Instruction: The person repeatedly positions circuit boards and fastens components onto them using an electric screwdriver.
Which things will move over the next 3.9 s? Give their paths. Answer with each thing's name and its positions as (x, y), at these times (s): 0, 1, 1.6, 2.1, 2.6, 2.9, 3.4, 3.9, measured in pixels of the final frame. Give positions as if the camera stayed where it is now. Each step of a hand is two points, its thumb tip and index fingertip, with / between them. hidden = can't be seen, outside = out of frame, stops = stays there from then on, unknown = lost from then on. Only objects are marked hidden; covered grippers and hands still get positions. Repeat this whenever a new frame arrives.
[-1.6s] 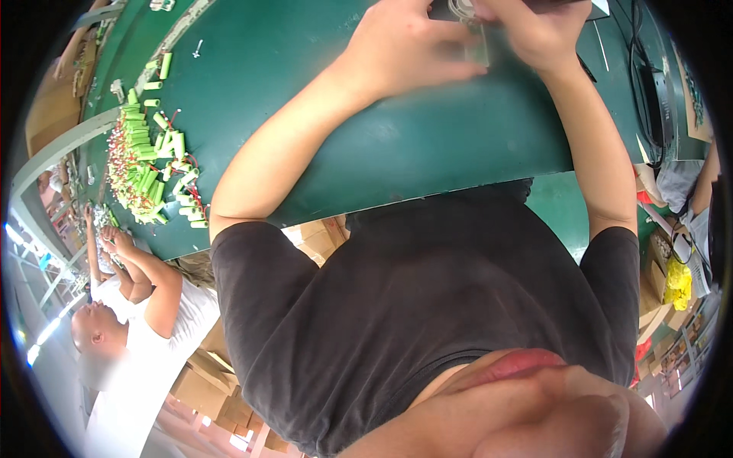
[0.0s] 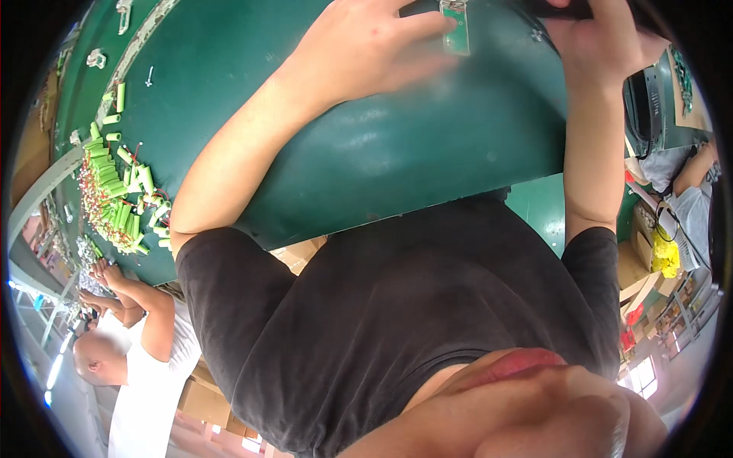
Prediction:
green circuit board in clear housing: (455, 23) (446, 30) outside outside stops
green circuit board in clear housing: hidden hidden hidden hidden (457, 11) (465, 21) (464, 27) (457, 19)
dark electric screwdriver: hidden (553, 1) outside outside (541, 3) (551, 10) (604, 6) (579, 1)
left hand: (445, 48)/(443, 20) (448, 56)/(459, 16) unknown

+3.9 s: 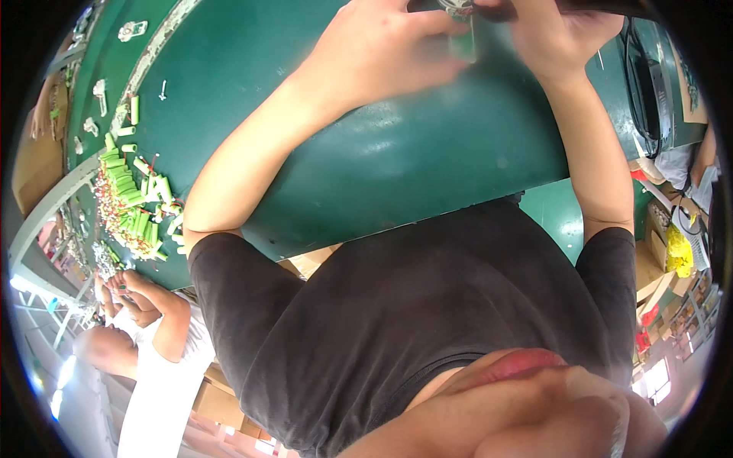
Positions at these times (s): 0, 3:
left hand: (455, 57)/(462, 22) (437, 64)/(443, 34)

